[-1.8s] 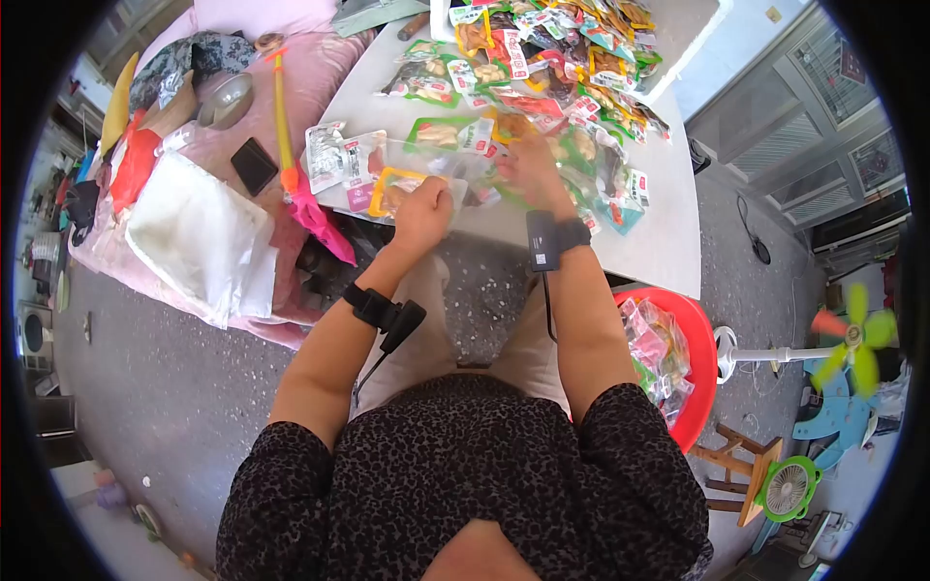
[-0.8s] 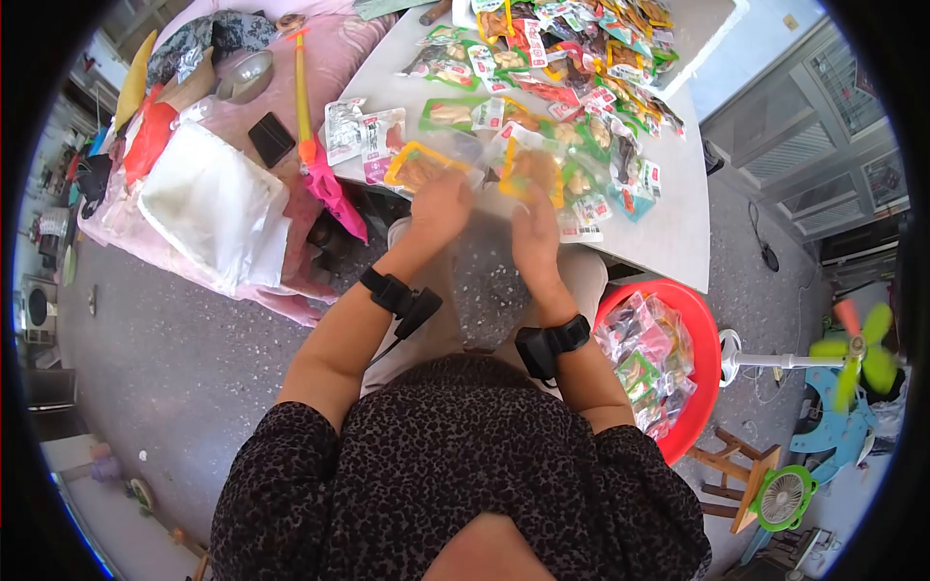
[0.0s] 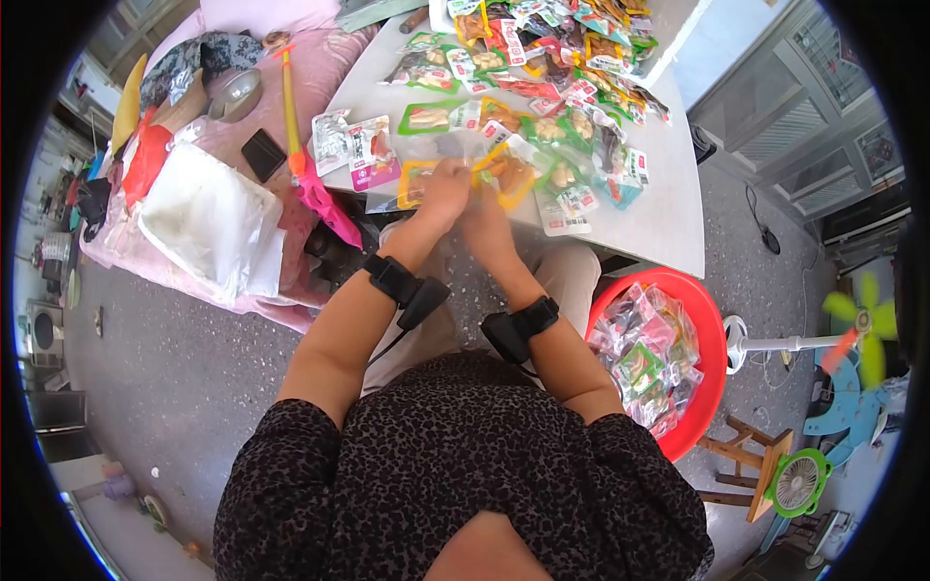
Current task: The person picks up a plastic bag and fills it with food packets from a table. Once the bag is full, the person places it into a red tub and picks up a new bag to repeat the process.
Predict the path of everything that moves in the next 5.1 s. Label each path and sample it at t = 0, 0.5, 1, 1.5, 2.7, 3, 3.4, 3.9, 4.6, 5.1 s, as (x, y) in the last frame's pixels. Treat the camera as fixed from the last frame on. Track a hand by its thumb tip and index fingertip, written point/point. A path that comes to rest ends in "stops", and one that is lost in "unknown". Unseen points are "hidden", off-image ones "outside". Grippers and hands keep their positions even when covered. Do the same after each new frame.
yellow food packet: (421, 183) (408, 177) (398, 177) (404, 180) hidden hidden hidden hidden hidden hidden
yellow food packet: (504, 171) (487, 183) (487, 196) (503, 184) (419, 165) (420, 163) (419, 164) (418, 163) (409, 162) hidden
yellow food packet: (503, 116) (503, 116) (503, 116) (503, 116) (503, 116) (493, 114) (499, 114) (503, 78) (482, 187) (423, 163)
left hand: (467, 170)/(466, 170) (444, 160)/(446, 160) (442, 169)/(438, 170) (466, 187)/(461, 186) (465, 182)/(462, 181) (467, 186)/(463, 186) (470, 188)/(465, 188) (465, 182)/(461, 183) (472, 183)/(466, 180) (472, 189)/(465, 187)
right hand: (471, 216)/(476, 185) (544, 195)/(546, 188) (525, 192)/(520, 182) (536, 190)/(535, 179) (500, 130)/(508, 124) (496, 118)/(519, 107) (512, 126)/(520, 109) (530, 78)/(534, 79) (494, 172)/(491, 171) (478, 181)/(478, 167)

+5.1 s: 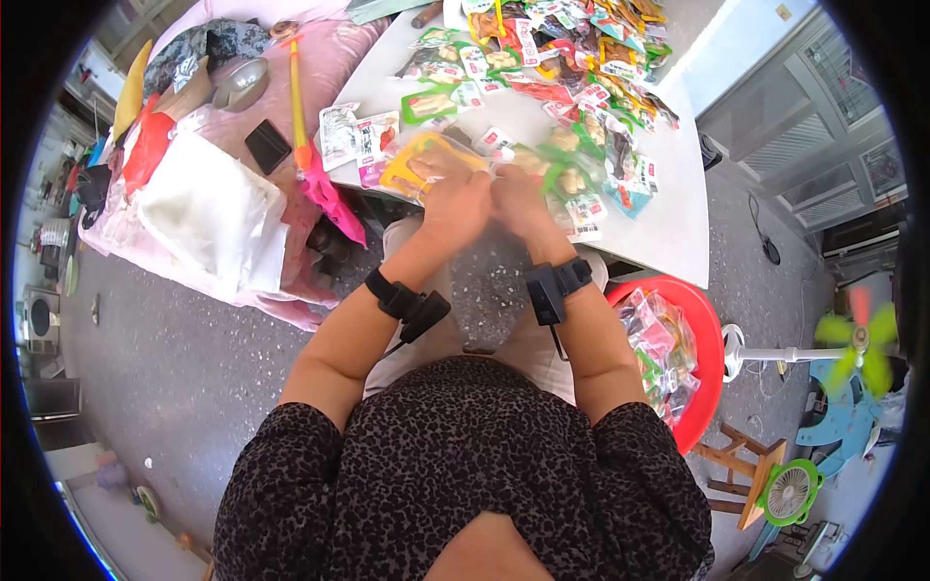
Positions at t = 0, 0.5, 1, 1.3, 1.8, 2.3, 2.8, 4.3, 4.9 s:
clear zip plastic bag: (436, 164) (439, 167) (453, 152) (430, 160) (482, 242) (547, 311) (680, 355) hidden hidden
yellow food packet: (434, 163) (433, 163) (431, 176) (429, 188) (487, 266) (563, 333) hidden hidden hidden
left hand: (484, 192)/(478, 189) (475, 227)/(476, 205) (430, 171)/(428, 161) (400, 118)/(406, 114) (432, 209)/(445, 204) (503, 278)/(508, 277) (457, 265)/(461, 270) (421, 250)/(426, 253) (294, 223)/(294, 222)
right hand: (491, 184)/(491, 169) (510, 177)/(519, 159) (498, 131)/(495, 128) (490, 126)/(491, 111) (550, 232)/(547, 222) (578, 324)/(579, 317) (690, 367)/(691, 369) (590, 258)/(603, 241) (572, 207)/(574, 191)

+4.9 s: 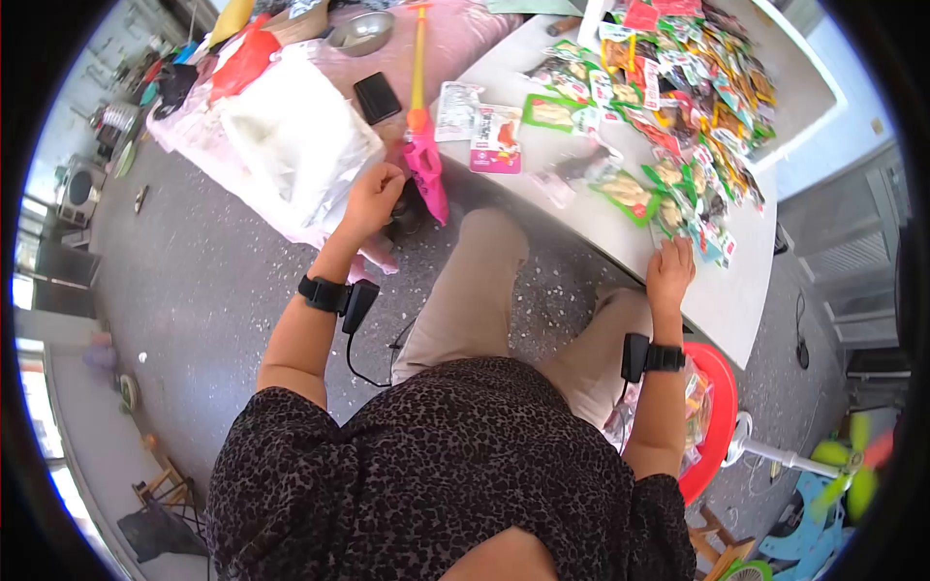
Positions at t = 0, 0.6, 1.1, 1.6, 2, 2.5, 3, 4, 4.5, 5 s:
clear zip plastic bag: hidden hidden (304, 143) (431, 171) (504, 263) (508, 260) (510, 275) (506, 252) (457, 160) (525, 176)
left hand: (398, 180)/(396, 178) (319, 156)/(312, 159) (317, 152)/(311, 156) (455, 192)/(454, 203) (534, 288)/(532, 288) (547, 299)/(545, 280) (539, 288)/(534, 291) (517, 273)/(522, 276) (461, 190)/(462, 185) (546, 195)/(542, 195)
right hand: (658, 255)/(664, 241) (640, 305)/(648, 294) (641, 304)/(649, 294) (592, 282)/(594, 272) (549, 278)/(540, 280) (552, 276)/(546, 282) (552, 281)/(549, 285) (543, 268)/(539, 267) (615, 146)/(633, 142) (588, 146)/(602, 144)

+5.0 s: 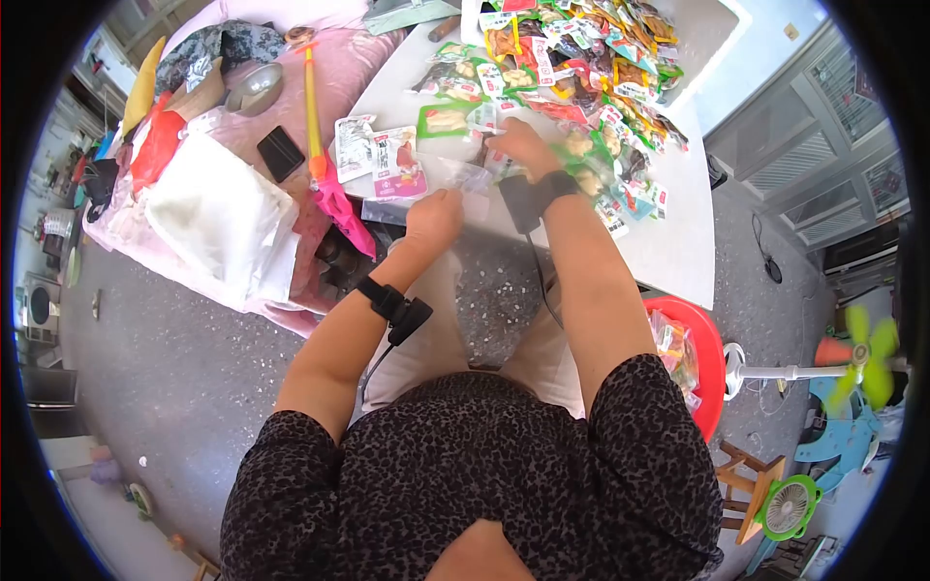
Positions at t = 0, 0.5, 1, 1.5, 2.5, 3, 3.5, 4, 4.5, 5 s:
clear zip plastic bag: (429, 193) (438, 181) (470, 159) (483, 159) (493, 176) stops
clear packet of dark meat: (485, 151) (521, 158) (583, 188) (562, 182) (489, 176) (477, 173) stops
clear packet of dark meat: (638, 165) (638, 165) (638, 165) (638, 165) (638, 165) (638, 165) (646, 168) (645, 169) (673, 171) (600, 210)
left hand: (454, 206)/(450, 207) (461, 193)/(455, 192) (499, 173)/(493, 173) (517, 183)/(512, 180) (532, 205)/(528, 205) (521, 203)/(519, 200) (520, 206)/(519, 201) (521, 207)/(520, 203) (521, 204)/(518, 201) (524, 198)/(519, 197)
right hand: (486, 144)/(502, 137) (556, 145)/(557, 143) (624, 201)/(625, 196) (586, 201)/(584, 197) (527, 223)/(522, 226) (615, 175)/(634, 163) (611, 178)/(627, 171) (617, 175)/(623, 168) (693, 174)/(692, 161) (628, 227)/(634, 219)

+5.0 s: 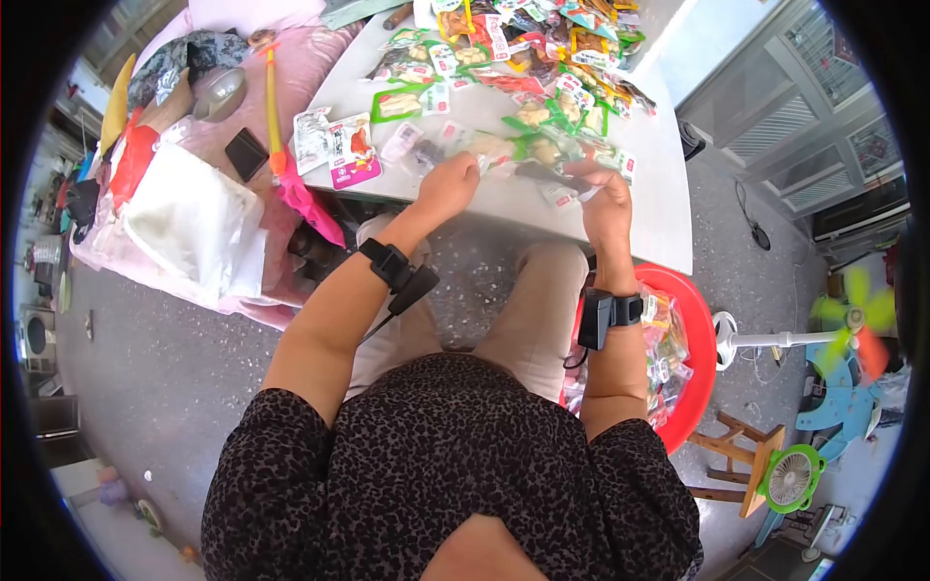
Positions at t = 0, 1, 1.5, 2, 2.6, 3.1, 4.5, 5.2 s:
clear packet of dark meat: (552, 174) (505, 195) (451, 147) (431, 139) (436, 145) (435, 140) hidden hidden
clear packet of dark meat: hidden hidden hidden hidden (388, 62) (388, 62) (388, 62) (423, 56)
left hand: (474, 170)/(470, 170) (480, 183)/(476, 181) (479, 182)/(477, 179) (455, 162)/(455, 162) (469, 182)/(468, 180) (471, 185)/(470, 183) (377, 86)/(380, 75) (383, 69)/(382, 72)
right hand: (584, 189)/(587, 179) (536, 208)/(533, 201) (490, 173)/(487, 170) (519, 168)/(520, 162) (522, 167)/(525, 160) (564, 127)/(568, 123) (535, 165)/(537, 151) (543, 158)/(550, 145)

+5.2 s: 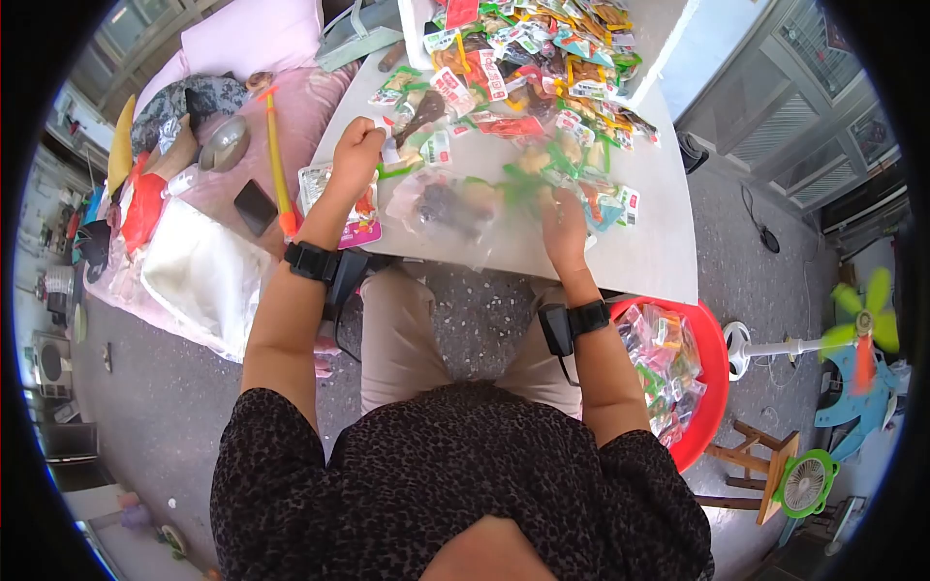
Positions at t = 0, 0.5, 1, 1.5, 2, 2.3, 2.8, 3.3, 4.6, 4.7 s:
clear zip plastic bag: (446, 209) (446, 209) (452, 209) (443, 205) (448, 210) (443, 212) (440, 209) (447, 212) (467, 279) (477, 298)
clear packet of dark meat: (418, 115) (511, 237) (565, 250) (534, 251) (504, 241) (454, 217) (441, 215) (444, 216) hidden hidden
left hand: (380, 134)/(380, 137) (507, 282)/(505, 277) (505, 249)/(501, 221) (475, 239)/(472, 239) (493, 250)/(489, 246) (489, 249)/(485, 247) (495, 273)/(490, 250) (470, 277)/(480, 259) (424, 258)/(445, 255) (442, 268)/(461, 268)
right hand: (546, 210)/(551, 197) (492, 295)/(508, 256) (592, 269)/(590, 260) (578, 269)/(572, 263) (537, 249)/(532, 240) (500, 251)/(496, 254) (494, 252)/(488, 249) (504, 223)/(507, 225) (526, 289)/(528, 271) (518, 321)/(521, 288)

